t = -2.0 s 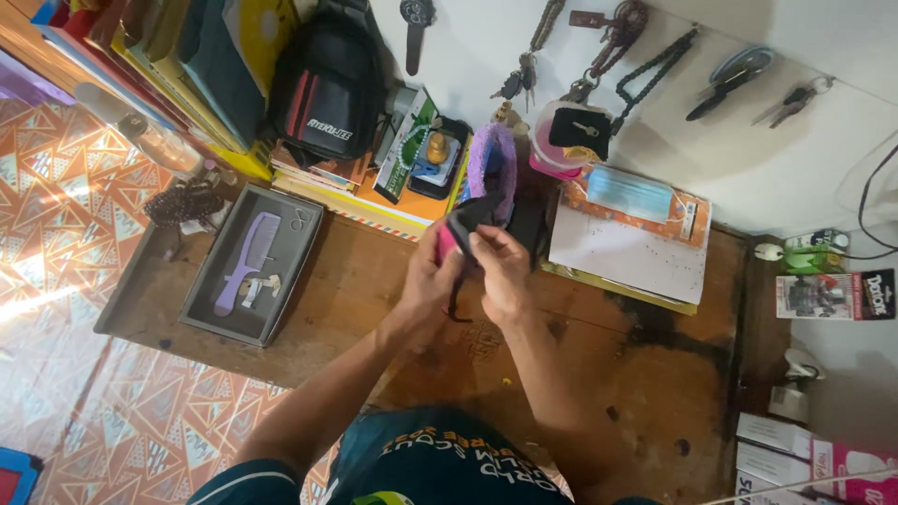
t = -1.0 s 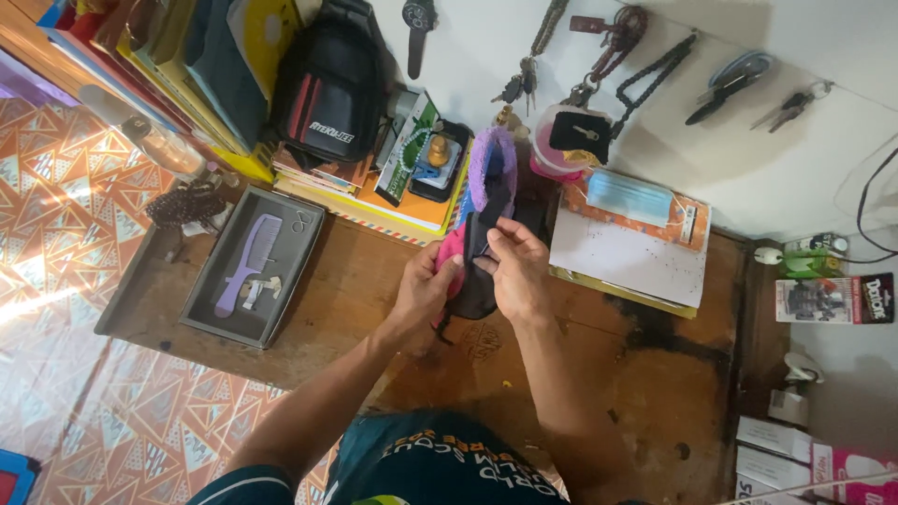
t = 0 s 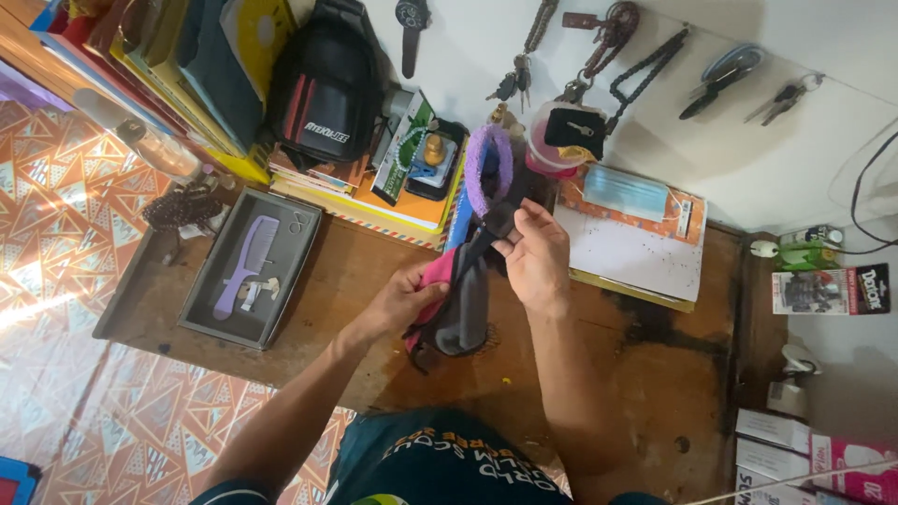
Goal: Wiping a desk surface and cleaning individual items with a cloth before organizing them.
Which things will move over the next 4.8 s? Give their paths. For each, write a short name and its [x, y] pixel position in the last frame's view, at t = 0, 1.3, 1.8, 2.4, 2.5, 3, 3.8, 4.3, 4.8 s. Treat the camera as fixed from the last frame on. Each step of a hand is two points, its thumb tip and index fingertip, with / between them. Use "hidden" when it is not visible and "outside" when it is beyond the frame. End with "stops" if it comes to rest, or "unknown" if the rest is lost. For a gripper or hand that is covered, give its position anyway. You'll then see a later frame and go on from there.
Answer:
pink and gray cleaning cloth: [450, 302] [459, 229] [453, 226] [450, 223] [448, 222] [456, 223] [453, 228] [450, 228] [464, 245]
black wristwatch: [500, 220] [464, 290] [459, 286] [458, 271] [458, 270] [467, 273] [473, 280] [463, 281] hidden
left hand: [447, 288]/[456, 277] [450, 242]/[456, 225] [442, 228]/[448, 211] [433, 217]/[440, 223] [429, 217]/[436, 220] [434, 223]/[446, 215] [451, 235]/[457, 232] [438, 228]/[449, 229] [468, 261]/[468, 234]
right hand: [523, 214]/[524, 202] [469, 238]/[458, 234] [465, 246]/[456, 236] [456, 256]/[459, 238] [455, 258]/[458, 238] [465, 253]/[455, 244] [467, 254]/[469, 235] [464, 263]/[468, 242] [485, 247]/[484, 232]

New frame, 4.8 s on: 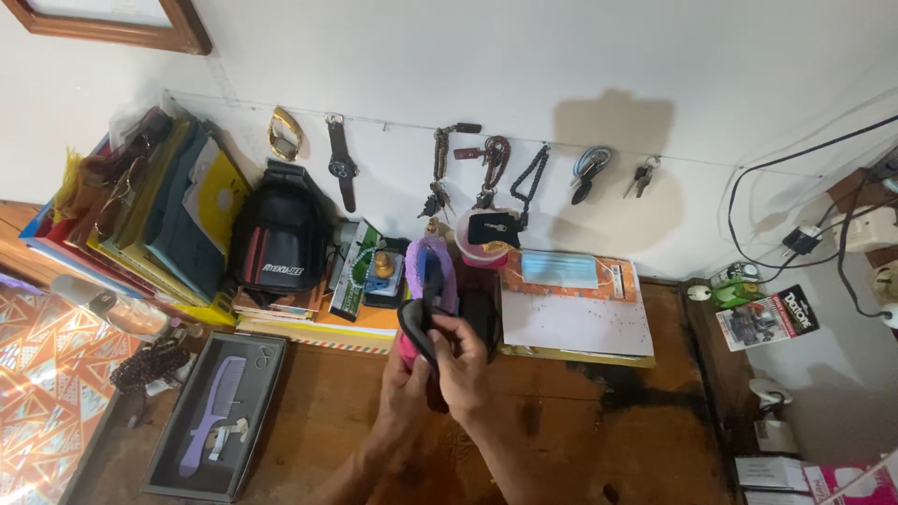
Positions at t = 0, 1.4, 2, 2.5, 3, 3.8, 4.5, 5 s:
pink and gray cleaning cloth: [417, 337] [430, 339] [439, 337] [434, 348] [436, 336] [439, 340] [442, 336] [442, 331]
left hand: [422, 351]/[419, 327] [426, 338]/[433, 322] [446, 350]/[441, 317] [430, 345]/[437, 345] [446, 349]/[440, 321] [438, 344]/[445, 334] [453, 351]/[439, 319] [445, 344]/[443, 326]
right hand: [433, 335]/[431, 322] [460, 341]/[451, 322] [466, 335]/[453, 316] [466, 339]/[454, 320] [460, 340]/[449, 321] [468, 332]/[456, 311] [466, 337]/[455, 320] [464, 343]/[454, 325]

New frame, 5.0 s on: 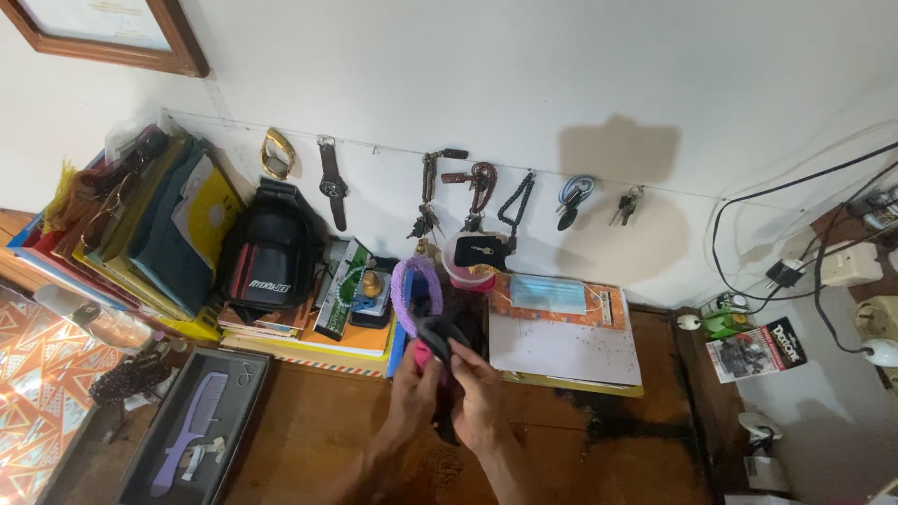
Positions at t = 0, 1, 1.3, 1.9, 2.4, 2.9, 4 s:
black wristwatch: hidden [448, 361] [451, 360] [447, 350] [443, 341] [450, 371] [465, 374]
left hand: [437, 360]/[436, 342] [426, 354]/[434, 356] [433, 362]/[439, 353] [439, 356]/[440, 344] [424, 360]/[431, 347] [427, 355]/[439, 352] [437, 351]/[446, 366]
right hand: [455, 359]/[446, 341] [456, 359]/[448, 342] [459, 357]/[449, 340] [455, 356]/[443, 338] [459, 352]/[446, 334] [463, 348]/[448, 335] [476, 348]/[464, 333]

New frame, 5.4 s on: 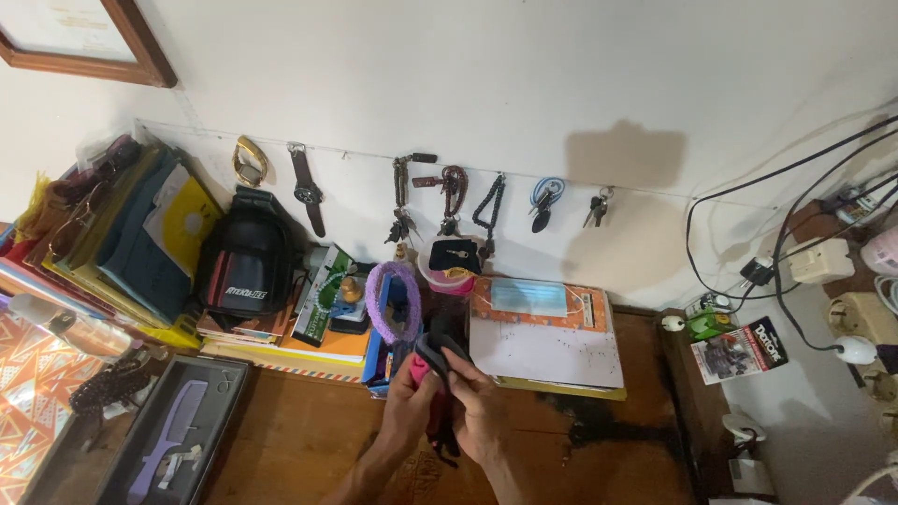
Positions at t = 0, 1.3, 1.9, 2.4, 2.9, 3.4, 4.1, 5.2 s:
pink and gray cleaning cloth: [429, 370] [421, 358] [431, 371] [436, 374] [414, 368] [435, 369] [441, 395] [435, 392]
black wristwatch: hidden [453, 362] [456, 407] [459, 413] [436, 398] [445, 378] [459, 348] [464, 348]
left hand: [434, 369]/[438, 360] [416, 369]/[428, 354] [434, 377]/[438, 378] [438, 374]/[444, 376] [416, 365]/[422, 374] [446, 381]/[433, 348] [450, 386]/[456, 380] [442, 388]/[445, 368]
right hand: [450, 375]/[444, 352] [462, 368]/[458, 344] [453, 374]/[449, 353] [450, 371]/[442, 362] [438, 386]/[429, 366] [467, 357]/[450, 334] [463, 355]/[456, 336] [466, 362]/[463, 340]

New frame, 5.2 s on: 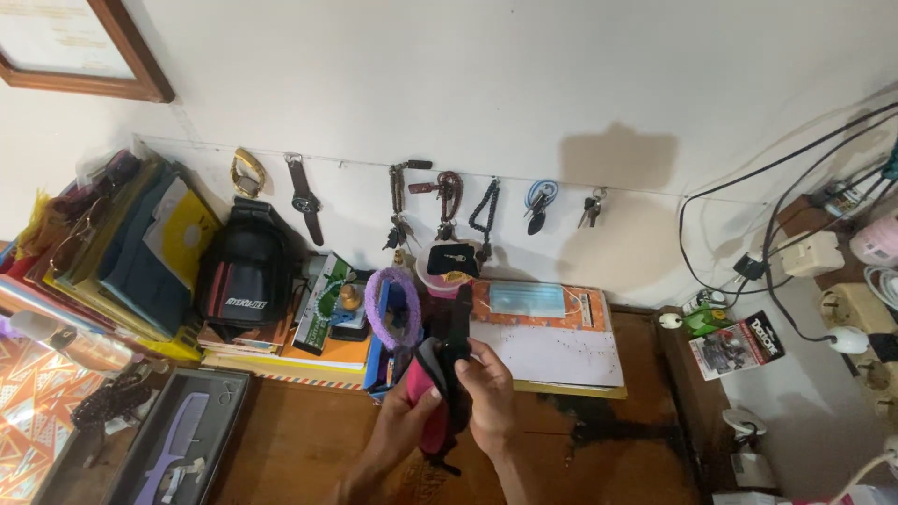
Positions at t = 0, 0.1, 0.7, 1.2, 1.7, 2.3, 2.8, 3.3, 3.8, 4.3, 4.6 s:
pink and gray cleaning cloth: [431, 393] [434, 393] [446, 404] [421, 436] [394, 373] [385, 375] [373, 374] [389, 372] [378, 375] [380, 383] [393, 389]
black wristwatch: [457, 348] [457, 348] [461, 346] [488, 331] [424, 399] [426, 405] [434, 370] [411, 415] [406, 418] [425, 381] [419, 411]
left hand: [437, 388]/[440, 369] [442, 387]/[442, 368] [449, 396]/[453, 397] [421, 426]/[428, 431] [396, 378]/[406, 375] [380, 353]/[384, 366] [357, 365]/[371, 373] [398, 371]/[402, 374] [368, 354]/[381, 365] [350, 371]/[382, 367] [396, 383]/[399, 402]
right hand: [460, 362]/[456, 340] [456, 365]/[455, 343] [465, 353]/[463, 331] [498, 337]/[497, 323] [418, 382]/[411, 358] [418, 404]/[413, 378] [435, 387]/[432, 362] [407, 416]/[403, 391] [405, 431]/[397, 401] [434, 394]/[432, 366] [414, 410]/[407, 387]

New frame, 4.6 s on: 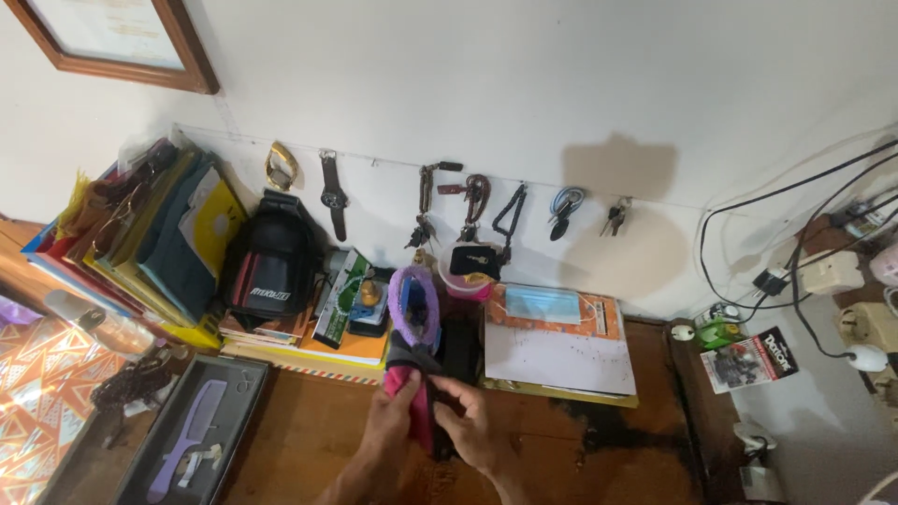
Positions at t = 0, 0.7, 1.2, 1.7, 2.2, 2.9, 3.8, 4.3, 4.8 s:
pink and gray cleaning cloth: [413, 382] [419, 380] [404, 375] [405, 374] [404, 365] [405, 383] [429, 375] [435, 374] [436, 375]
black wristwatch: [439, 404] [450, 404] [445, 399] [443, 402] [436, 409] [466, 366] hidden hidden hidden
left hand: [415, 376]/[418, 394] [425, 376]/[426, 387] [393, 354]/[408, 363] [392, 355]/[407, 363] [388, 350]/[423, 356] [387, 371]/[407, 376] [437, 382]/[430, 374] [449, 386]/[434, 351] [450, 392]/[434, 345]
right hand: [434, 403]/[427, 380] [444, 401]/[437, 377] [443, 403]/[436, 381] [442, 403]/[433, 382] [438, 401]/[422, 382] [470, 376]/[471, 347] [450, 385]/[443, 358] [457, 383]/[448, 356] [462, 377]/[449, 350]

